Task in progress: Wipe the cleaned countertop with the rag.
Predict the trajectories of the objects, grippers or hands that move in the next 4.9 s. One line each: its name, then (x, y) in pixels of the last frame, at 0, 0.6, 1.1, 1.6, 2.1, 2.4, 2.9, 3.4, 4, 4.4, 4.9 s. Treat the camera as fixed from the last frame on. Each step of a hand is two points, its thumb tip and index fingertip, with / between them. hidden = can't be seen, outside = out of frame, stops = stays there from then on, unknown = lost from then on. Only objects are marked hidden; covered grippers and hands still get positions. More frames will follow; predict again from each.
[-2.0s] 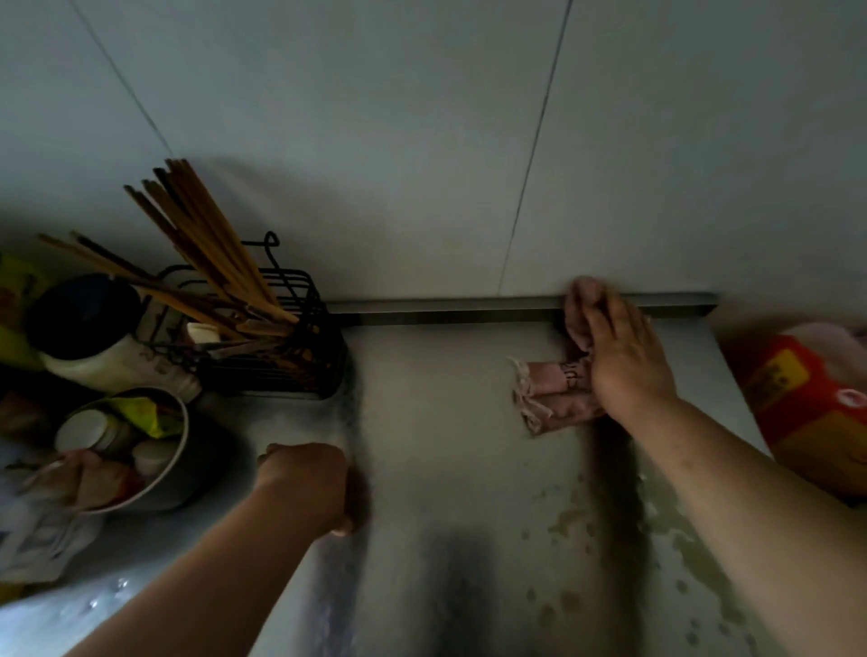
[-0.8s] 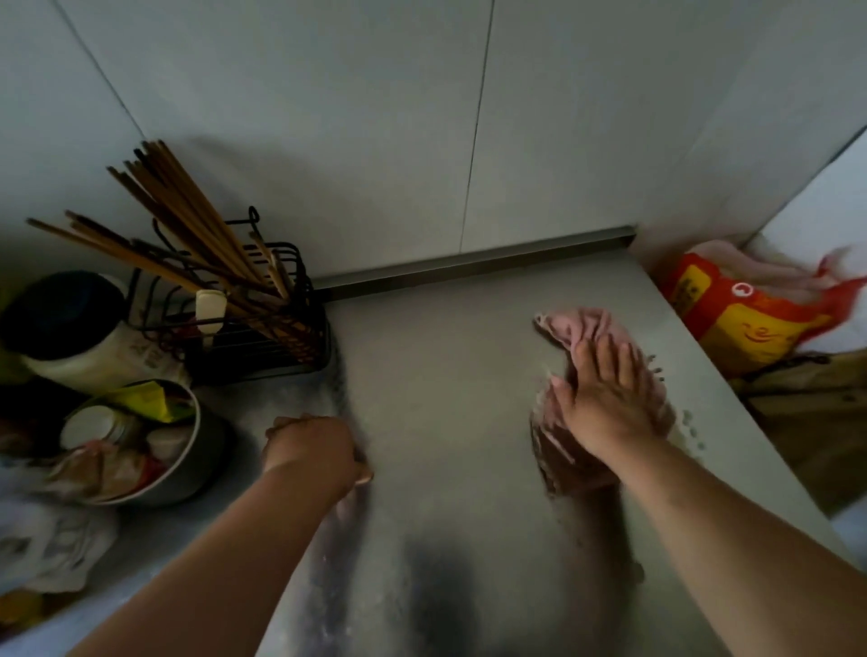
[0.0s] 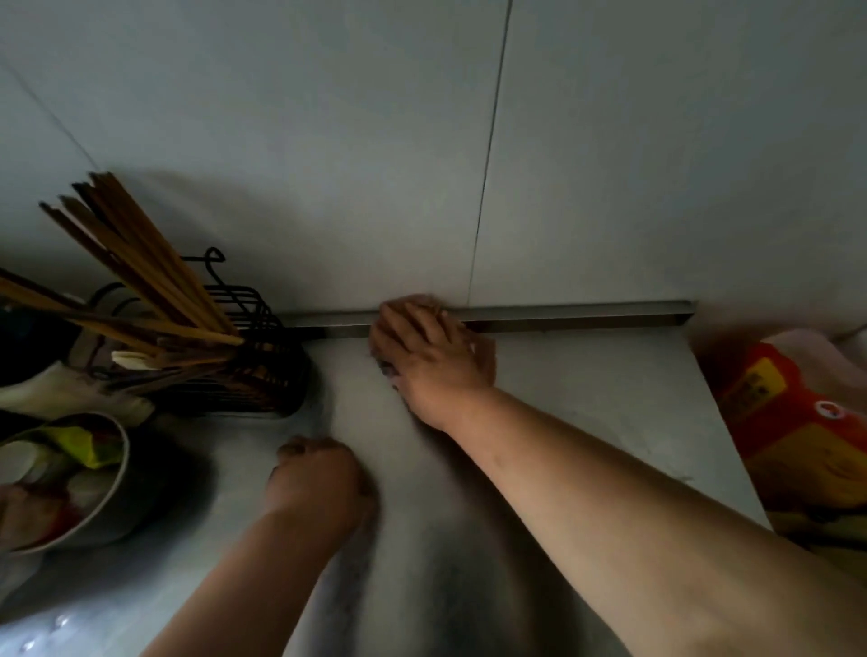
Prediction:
pink rag: (433, 339) (663, 357) (471, 493) (615, 461) (640, 434) (440, 506) (536, 518) (651, 633) (726, 652) (466, 518) (159, 618)
left hand: (372, 492)/(342, 461) (374, 496)/(351, 470) (373, 500)/(351, 465) (373, 498)/(351, 464) (372, 500)/(351, 460) (372, 499)/(348, 459) (369, 501)/(344, 478) outside outside outside outside
right hand: (390, 362)/(371, 319) (629, 349)/(669, 322) (447, 508)/(416, 484) (595, 421)/(636, 386) (639, 403)/(675, 374) (425, 496)/(418, 447) (523, 499)/(535, 446) (633, 591)/(693, 555) (732, 619)/(801, 591) (446, 491)/(484, 443) outside/(171, 577)

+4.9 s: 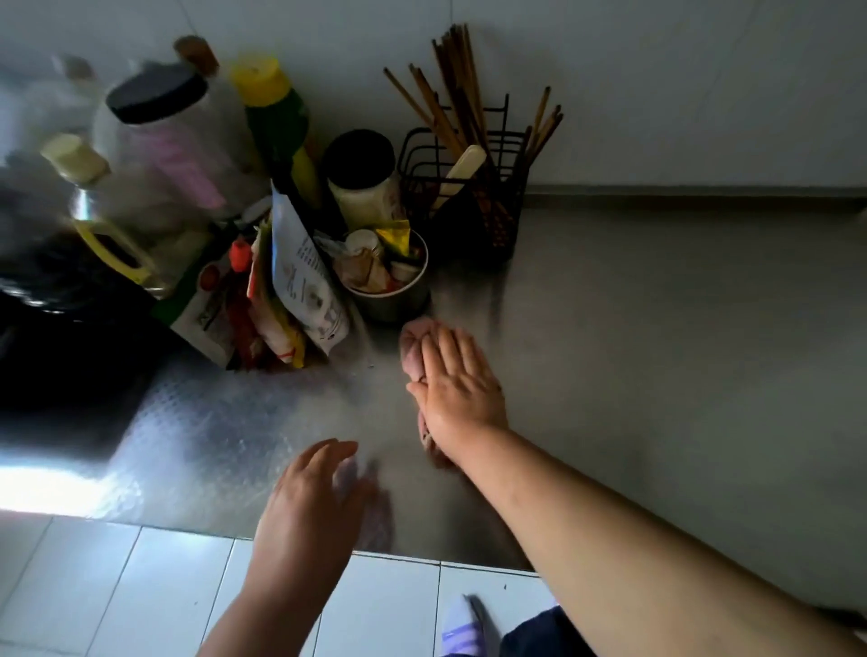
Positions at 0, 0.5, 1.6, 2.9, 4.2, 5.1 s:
pink rag: (427, 379) (434, 542) (784, 395) outside (644, 426) (854, 364)
left hand: (368, 483)/(360, 443) (457, 466)/(457, 429) (733, 493)/(715, 458) (753, 472)/(745, 444) (472, 528)/(473, 487) (600, 410)/(596, 383)
right hand: (410, 400)/(430, 357) (438, 566)/(412, 477) (762, 381)/(799, 349) outside (689, 425)/(674, 416) (841, 334)/outside

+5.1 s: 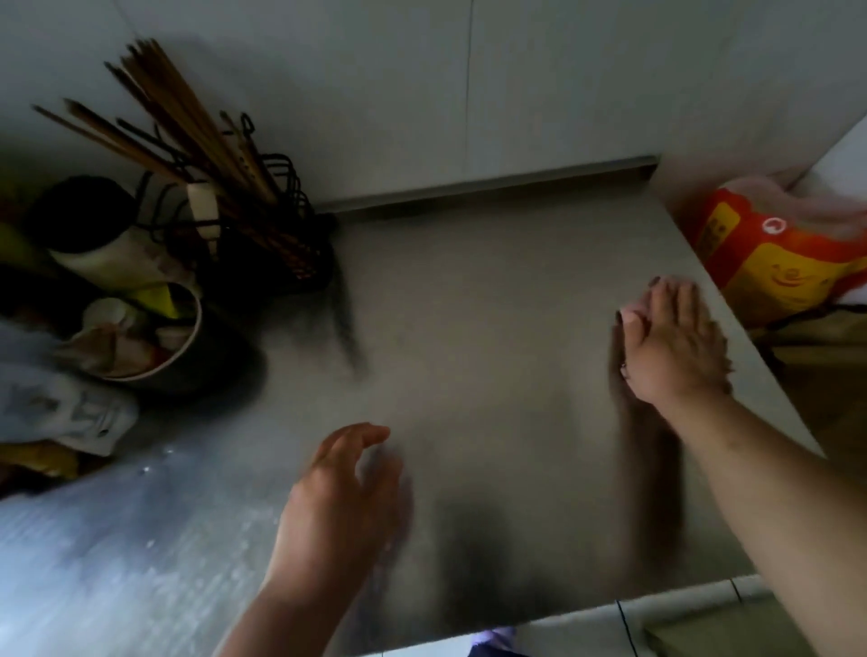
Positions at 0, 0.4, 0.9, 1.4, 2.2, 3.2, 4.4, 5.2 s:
pink rag: (650, 332) (400, 331) (161, 521) outside outside (507, 512) (347, 465) (347, 465)
bunch of seasoning packets: (57, 413) (57, 413) (57, 413) (57, 413) (57, 413) (57, 413) (11, 388) outside
left hand: (397, 457)/(390, 426) (241, 508)/(235, 473) outside outside outside (242, 572)/(233, 525) outside (40, 531)/(36, 555)
right hand: (632, 308)/(668, 279) (363, 321)/(375, 279) (83, 548)/(110, 485) outside outside (496, 496)/(465, 459) outside (254, 472)/(246, 480)

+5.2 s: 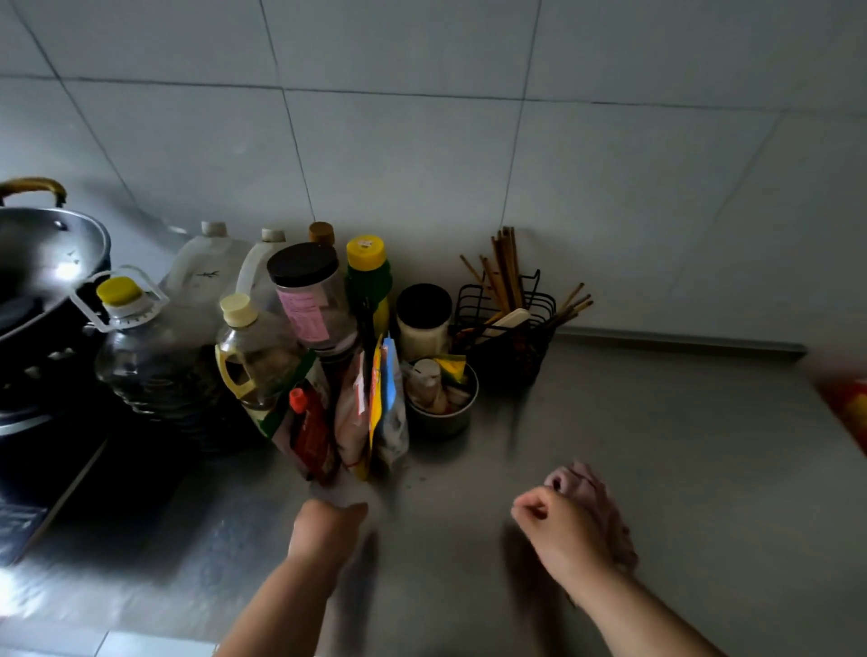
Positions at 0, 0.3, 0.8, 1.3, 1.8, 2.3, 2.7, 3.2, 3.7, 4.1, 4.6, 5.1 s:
pink rag: (596, 512) (582, 535) (603, 528) (590, 508) (602, 505) (578, 459) (584, 469) (568, 515) (557, 504) (540, 509) (417, 523) (54, 538)
left hand: (363, 506)/(354, 523) (447, 506)/(438, 503) (558, 490)/(561, 492) (506, 426)/(504, 428) (582, 475)/(601, 495) (543, 401)/(537, 399) (550, 405)/(534, 383) (513, 542)/(514, 536) (517, 493)/(486, 473) (474, 464)/(519, 492) (390, 522)/(401, 524) (52, 534)/(90, 524)
right hand: (515, 508)/(514, 511) (578, 537)/(593, 537) (627, 481)/(613, 483) (622, 479)/(610, 493) (627, 455)/(606, 443) (648, 431)/(646, 398) (648, 423)/(635, 398) (636, 565)/(615, 548) (585, 506)/(606, 511) (545, 514)/(516, 493) (433, 527)/(418, 510) (101, 536)/(122, 520)

